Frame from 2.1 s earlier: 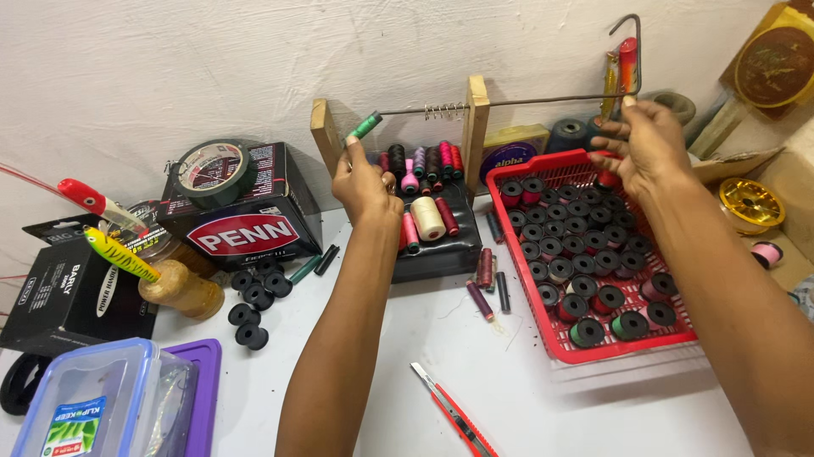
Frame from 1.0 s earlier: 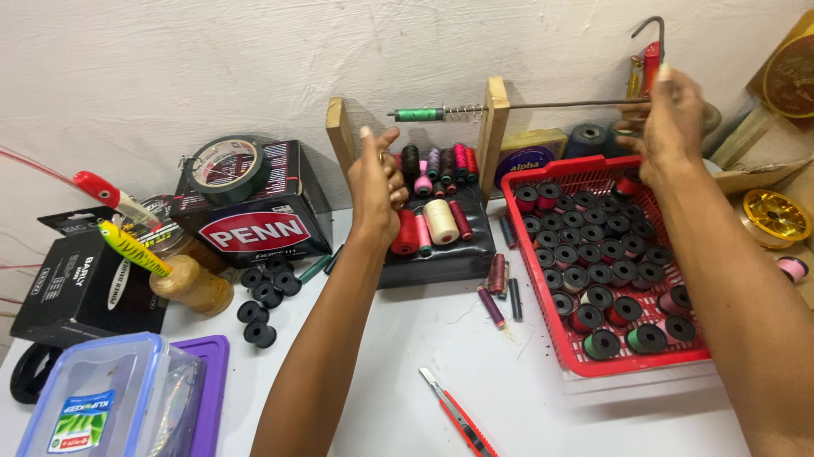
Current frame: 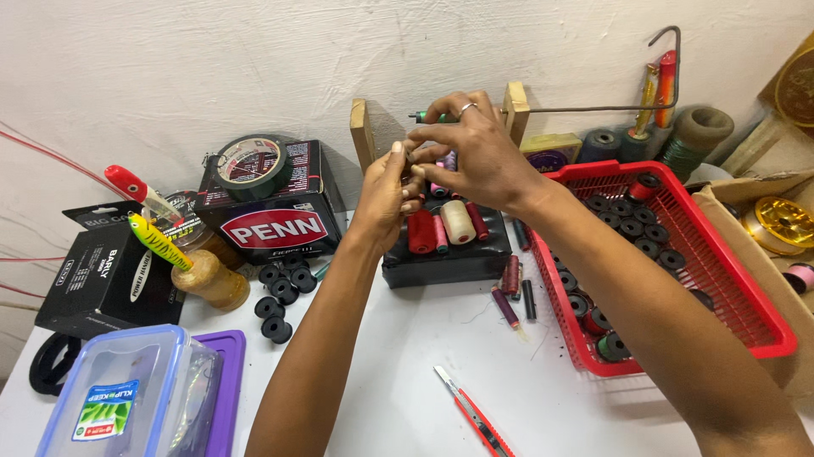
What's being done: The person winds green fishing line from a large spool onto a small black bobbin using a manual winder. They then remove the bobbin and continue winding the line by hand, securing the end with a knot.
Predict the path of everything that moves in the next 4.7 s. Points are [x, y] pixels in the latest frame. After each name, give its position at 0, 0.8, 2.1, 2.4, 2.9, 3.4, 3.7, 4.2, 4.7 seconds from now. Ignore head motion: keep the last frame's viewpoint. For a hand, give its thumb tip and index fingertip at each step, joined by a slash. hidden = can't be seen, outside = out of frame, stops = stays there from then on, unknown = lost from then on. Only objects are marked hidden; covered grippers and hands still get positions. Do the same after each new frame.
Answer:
bent metal crank rod: [598, 108] [598, 108] [567, 110] [568, 110] [570, 109] [608, 108] stops
left hand: [402, 138]/[426, 133] [408, 125]/[405, 126] [403, 114]/[397, 113] [416, 127]/[400, 102] [408, 138]/[376, 94] [389, 157]/[406, 94] [457, 185]/[432, 112] [391, 134]/[399, 117] [369, 127]/[378, 129]
right hand: [423, 170]/[415, 142] [472, 117]/[475, 85] [572, 110]/[571, 103] [573, 111]/[570, 105] [570, 114]/[579, 91] [427, 190]/[424, 162] [429, 185]/[437, 177] [548, 131]/[549, 118] [686, 121]/[702, 104]

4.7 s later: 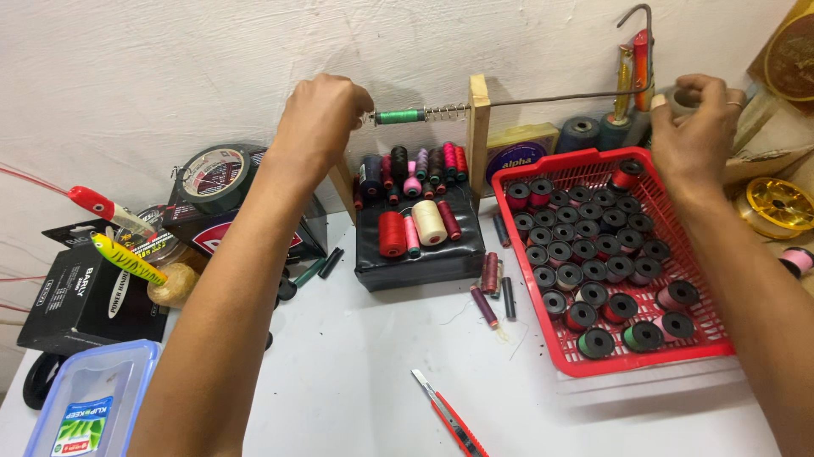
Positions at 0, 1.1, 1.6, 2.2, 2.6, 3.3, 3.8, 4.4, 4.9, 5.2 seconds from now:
bent metal crank rod: [562, 98] [568, 95] [568, 94] [562, 93] [563, 94] [560, 91] [552, 93] [540, 90] stops
left hand: [335, 130]/[343, 131] [363, 128]/[377, 110] [365, 131]/[373, 108] [353, 129]/[365, 117] [358, 130]/[370, 114] [371, 140]/[374, 114] [368, 138]/[381, 118] stops
right hand: [666, 102]/[681, 83] [656, 88]/[647, 54] [641, 53]/[645, 48] [641, 50]/[651, 47] [642, 51]/[650, 48] [637, 41]/[641, 36] [627, 44]/[630, 37] [599, 41]/[599, 33] [600, 48]/[602, 40] [598, 48]/[598, 41]

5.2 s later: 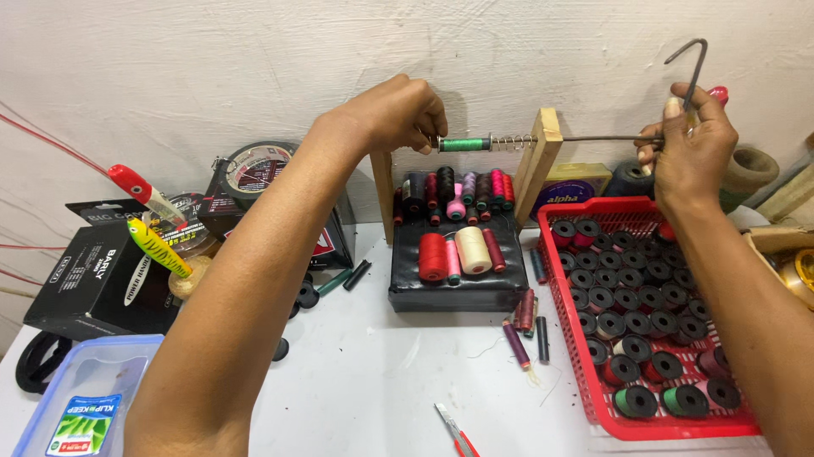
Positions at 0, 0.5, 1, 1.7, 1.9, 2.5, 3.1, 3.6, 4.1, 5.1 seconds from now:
bent metal crank rod: [608, 137] [604, 138] [604, 135] [577, 135] stops
metal coil spring: [432, 141] [431, 140] [431, 136] [426, 138] [430, 141] hidden hidden [410, 145] stops
left hand: [417, 153]/[440, 142] [418, 156]/[438, 138] [427, 155]/[438, 138] [430, 156]/[440, 131] [435, 171]/[461, 122] [457, 149]/[463, 143] [437, 140]/[483, 112] [434, 218]/[432, 217] [463, 247]/[460, 246] [397, 292]/[398, 278]
right hand: [671, 98]/[672, 91] [644, 110]/[650, 98] [638, 142]/[629, 133] [627, 182]/[615, 149] [624, 189]/[617, 150] [472, 209]/[484, 187] [457, 169]/[457, 184] [449, 221]/[448, 213] [469, 286]/[463, 269] [457, 313]/[462, 307]

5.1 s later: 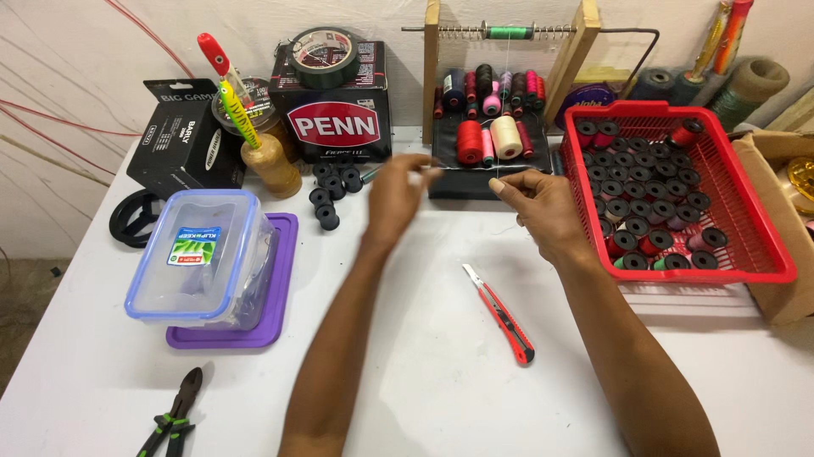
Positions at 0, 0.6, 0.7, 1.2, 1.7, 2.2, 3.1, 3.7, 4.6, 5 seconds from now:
small black bobbin: [351, 179] [353, 179] [358, 176] [474, 186] [499, 203] [502, 200] [507, 203] [500, 203] [503, 212] [512, 223]
left hand: [438, 173]/[438, 162] [352, 185]/[351, 183] [356, 185]/[353, 180] [466, 195]/[449, 170] [502, 214]/[493, 191] [500, 205]/[494, 198] [498, 192]/[497, 196] [491, 188]/[490, 201] [495, 197]/[491, 208] [505, 211]/[497, 221]
right hand: [492, 185]/[495, 183] [497, 185]/[498, 186] [496, 186]/[497, 185] [490, 197]/[489, 193] [511, 204]/[508, 207] [508, 207]/[508, 207] [489, 222]/[493, 214] [501, 226]/[507, 184] [530, 188]/[502, 188] [537, 181]/[495, 186]

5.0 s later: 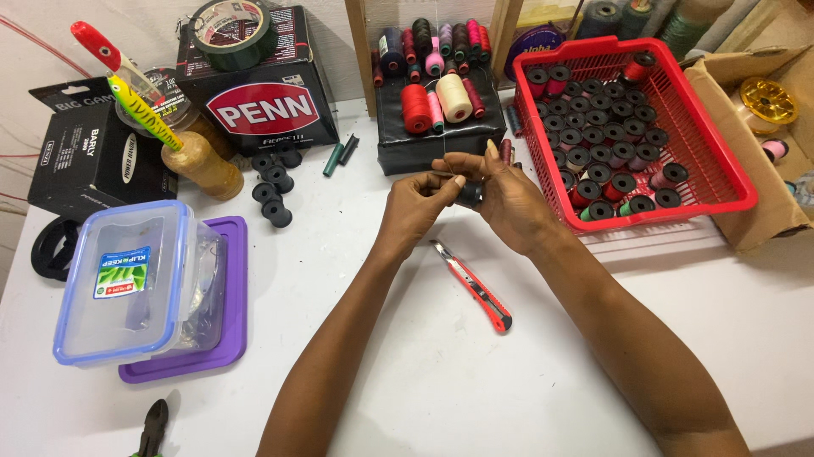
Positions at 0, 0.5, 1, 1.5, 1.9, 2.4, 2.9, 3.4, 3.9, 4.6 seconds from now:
small black bobbin: [469, 192] [465, 195] [461, 203] [342, 193] [304, 188] stops
small black bobbin: [279, 179] [279, 179] [279, 179] [279, 179] [276, 176] [272, 173] [319, 126] [456, 161] stops
left hand: [463, 179]/[457, 191] [458, 180]/[452, 199] [461, 192]/[448, 198] [361, 200]/[339, 186] [323, 191]/[292, 173] [281, 185]/[276, 173] [319, 133]/[305, 127] [453, 176]/[447, 135] [454, 173]/[449, 146] [447, 163]/[452, 157]
right hand: [489, 142]/[447, 153] [482, 150]/[452, 150] [466, 159]/[447, 159] [480, 161]/[461, 158] [475, 164]/[458, 160] [471, 167]/[452, 162] [464, 171]/[449, 161] [464, 164]/[457, 156] [470, 159]/[462, 165] [466, 169]/[467, 157]

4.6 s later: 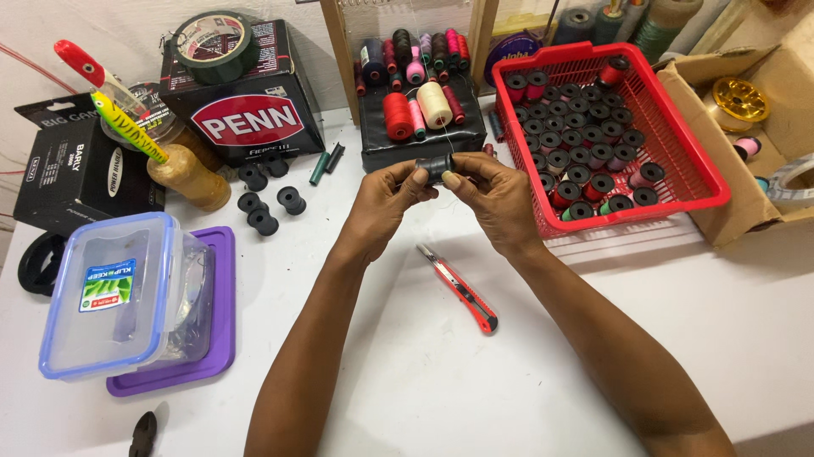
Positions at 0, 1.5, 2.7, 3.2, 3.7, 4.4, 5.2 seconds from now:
small black bobbin: [435, 170] [458, 183] [457, 178] [468, 196] [481, 212] [487, 219] [460, 239]
left hand: [428, 168]/[434, 162] [454, 180]/[453, 170] [458, 191]/[444, 164] [469, 207]/[468, 194] [478, 226]/[460, 219] [484, 216]/[474, 224] [452, 248]/[451, 213]
right hand: [446, 174]/[447, 162] [489, 140]/[448, 122] [469, 149]/[453, 133] [545, 140]/[497, 125] [548, 174]/[453, 208] [551, 168]/[473, 215] [453, 198]/[453, 205]

